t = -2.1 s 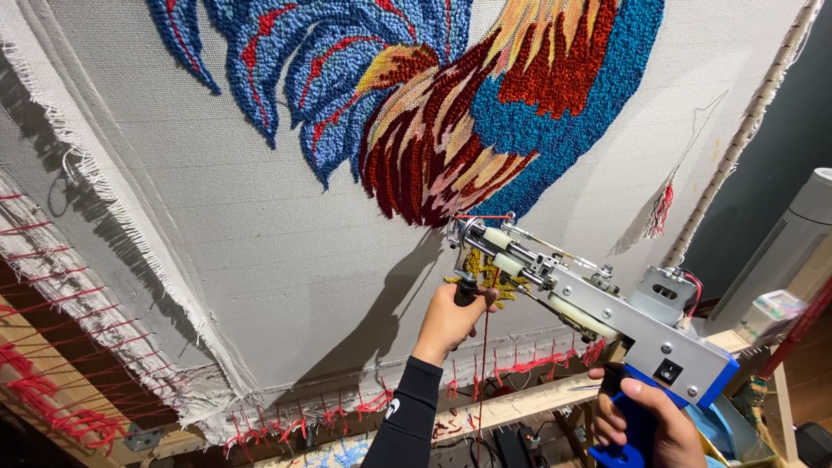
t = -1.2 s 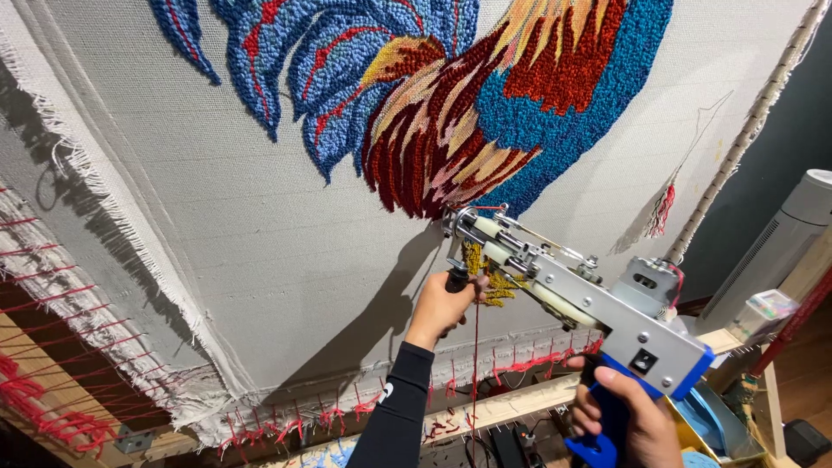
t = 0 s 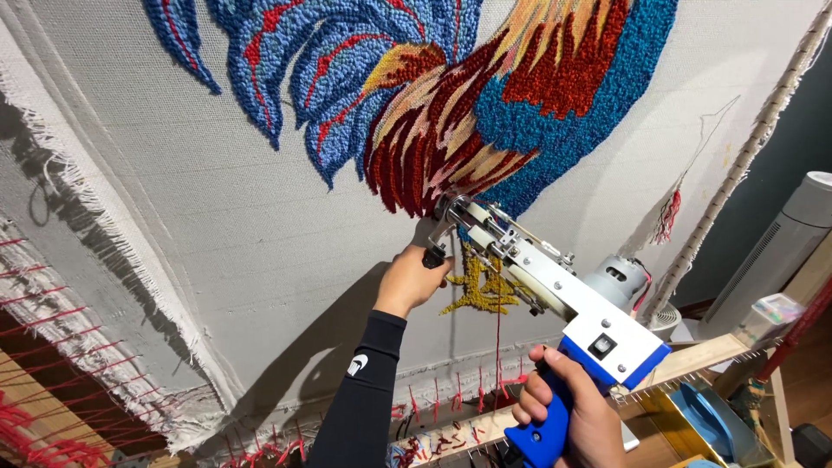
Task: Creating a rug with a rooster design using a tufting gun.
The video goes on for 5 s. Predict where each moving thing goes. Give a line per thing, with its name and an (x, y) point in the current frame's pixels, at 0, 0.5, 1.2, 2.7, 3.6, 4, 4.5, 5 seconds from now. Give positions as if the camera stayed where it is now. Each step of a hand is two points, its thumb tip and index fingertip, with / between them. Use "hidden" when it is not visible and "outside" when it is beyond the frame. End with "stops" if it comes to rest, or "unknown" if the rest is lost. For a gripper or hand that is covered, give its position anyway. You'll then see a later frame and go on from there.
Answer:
silver and blue tufting gun: (569, 294) (580, 293) (621, 305) (574, 295) (582, 286) (592, 284) (631, 303) (670, 316)
red yarn strand: (499, 331) (498, 333) (498, 344) (491, 335) (497, 328) (508, 334) (521, 341) (534, 347)
left hand: (451, 260)/(439, 265) (456, 259)/(440, 274) (503, 285)/(507, 259) (469, 265)/(470, 265) (468, 251)/(464, 260) (475, 250)/(476, 254) (521, 277)/(515, 256) (549, 282)/(548, 288)
right hand: (555, 355)/(532, 354) (565, 351)/(541, 353) (625, 398)/(587, 367) (558, 373)/(539, 355) (563, 355)/(548, 344) (570, 356)/(555, 346) (640, 398)/(597, 362) (681, 418)/(634, 376)

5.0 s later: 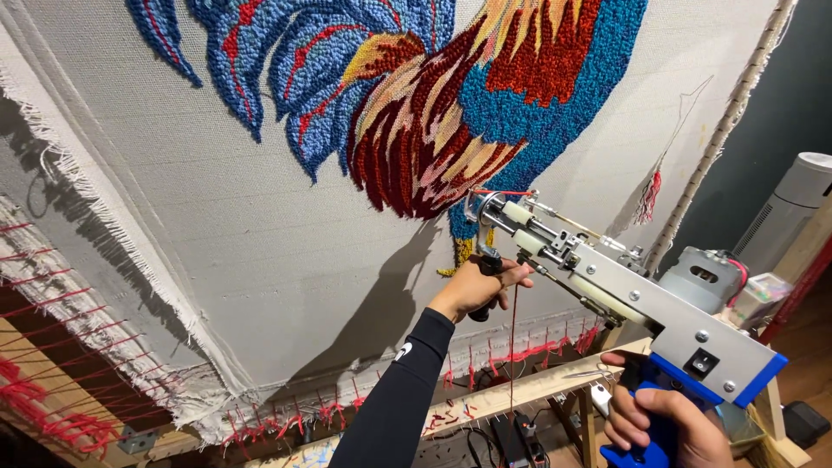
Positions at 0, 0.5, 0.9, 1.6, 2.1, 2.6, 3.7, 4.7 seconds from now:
silver and blue tufting gun: (640, 299) (615, 297) (603, 291) (545, 269) (564, 271) (646, 292) (664, 296) (664, 295)
red yarn strand: (512, 331) (494, 332) (487, 330) (473, 315) (470, 317) (517, 324) (542, 307) (544, 309)
left hand: (525, 269)/(527, 275) (505, 275)/(506, 277) (496, 270)/(496, 272) (454, 240)/(457, 241) (468, 244)/(473, 244) (534, 261)/(543, 263) (438, 218)/(432, 223) (440, 201)/(433, 201)
right hand: (647, 396)/(606, 357) (624, 392)/(585, 357) (609, 378)/(572, 348) (525, 342)/(512, 328) (547, 347)/(526, 326) (655, 388)/(610, 350) (672, 392)/(625, 349) (672, 392)/(626, 351)

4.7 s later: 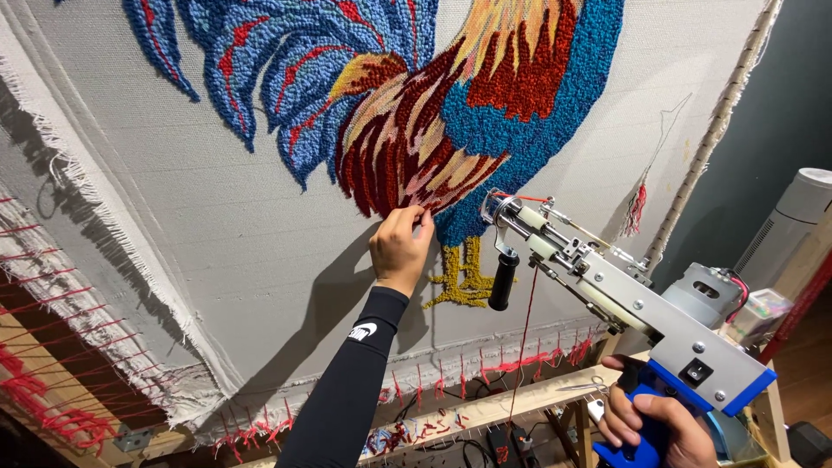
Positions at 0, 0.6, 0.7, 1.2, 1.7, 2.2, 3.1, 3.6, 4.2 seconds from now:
silver and blue tufting gun: (640, 306) (638, 309) (638, 309) (647, 315) (650, 314) (643, 313) (618, 318) (648, 255) (662, 178)
red yarn strand: (526, 319) (528, 325) (528, 326) (531, 327) (533, 326) (525, 327) (520, 326) (518, 299) (493, 304)
left hand: (427, 214)/(421, 214) (425, 232)/(417, 234) (431, 227)/(423, 230) (432, 210)/(429, 211) (427, 223)/(423, 226) (435, 230)/(427, 224) (434, 190)/(421, 119) (493, 243)/(492, 215) (494, 199)/(509, 201)
right hand: (646, 401)/(605, 361) (647, 404)/(607, 363) (647, 404)/(606, 363) (657, 410)/(616, 367) (658, 410)/(617, 367) (653, 410)/(608, 370) (728, 378)/(690, 359) (675, 361)/(625, 324) (713, 286)/(669, 272)

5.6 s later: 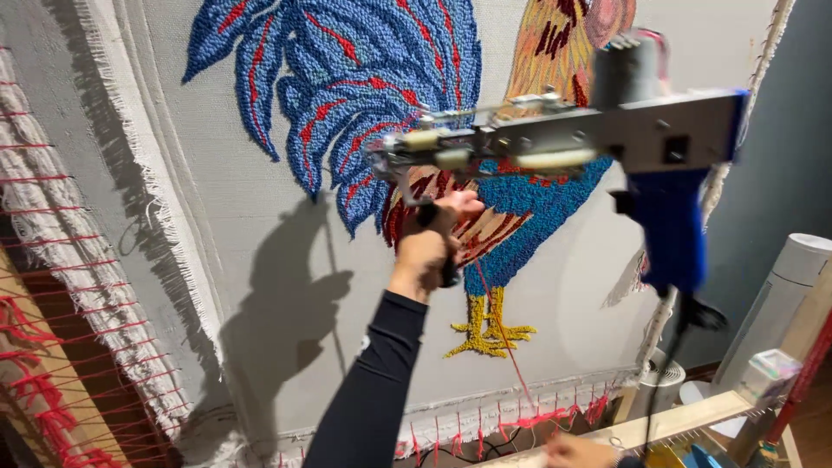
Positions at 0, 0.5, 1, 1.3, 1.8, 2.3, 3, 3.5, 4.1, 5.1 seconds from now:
silver and blue tufting gun: (591, 137) (547, 149) (553, 160) (562, 172) (610, 196) (649, 193) (632, 186) (607, 176) (548, 192) (561, 180)
red yarn strand: (514, 358) (578, 335) (668, 303) (473, 350) (473, 351) (508, 329) (481, 333) (479, 324) (458, 313) (471, 326)
left hand: (458, 196)/(475, 198) (411, 208)/(426, 205) (423, 216)/(438, 212) (434, 218)/(446, 214) (484, 230)/(495, 231) (512, 211)/(516, 218) (500, 211)/(507, 219) (491, 201)/(495, 209) (462, 219)/(457, 210) (496, 196)/(472, 208)

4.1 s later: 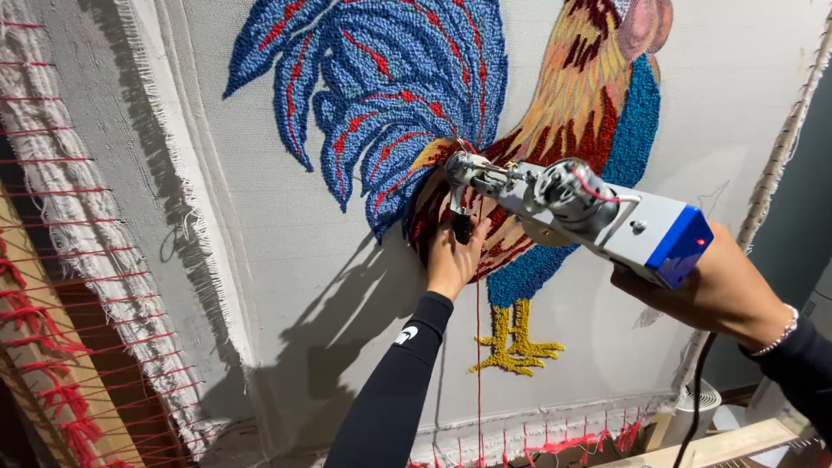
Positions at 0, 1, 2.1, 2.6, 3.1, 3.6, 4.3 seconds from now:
silver and blue tufting gun: (578, 211) (592, 198) (682, 180) (686, 194) (672, 193) (682, 195) (719, 203)
red yarn strand: (478, 331) (493, 348) (526, 387) (534, 350) (515, 348) (513, 343) (545, 319)
left hand: (484, 234)/(479, 224) (522, 213)/(496, 224) (544, 225)/(528, 232) (544, 227)/(542, 236) (540, 238)/(544, 242) (520, 224)/(517, 227) (450, 171)/(445, 172)
right hand: (615, 278)/(618, 232) (700, 239)/(659, 178) unknown

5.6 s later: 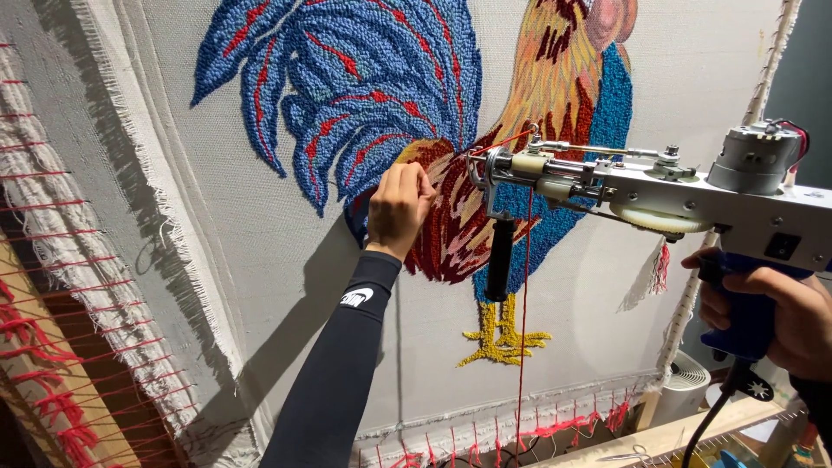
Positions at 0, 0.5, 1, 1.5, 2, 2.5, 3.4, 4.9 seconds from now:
silver and blue tufting gun: (682, 202) (662, 199) (640, 195) (631, 191) (610, 178) (561, 200) (566, 192) (627, 179)
red yarn strand: (524, 319) (513, 317) (502, 329) (497, 328) (492, 326) (483, 326) (482, 325) (496, 367)
left hand: (422, 177)/(415, 181) (459, 212)/(452, 220) (509, 240)/(520, 238) (507, 248)/(514, 255) (502, 233)/(505, 243) (483, 207)/(490, 224) (488, 202)/(495, 225) (505, 215)/(510, 225)
right hand: (731, 277)/(692, 268) (712, 273)/(680, 262) (689, 262)/(658, 261) (677, 255)/(648, 251) (649, 239)/(626, 236) (618, 240)/(610, 193) (658, 233)/(623, 175) unknown

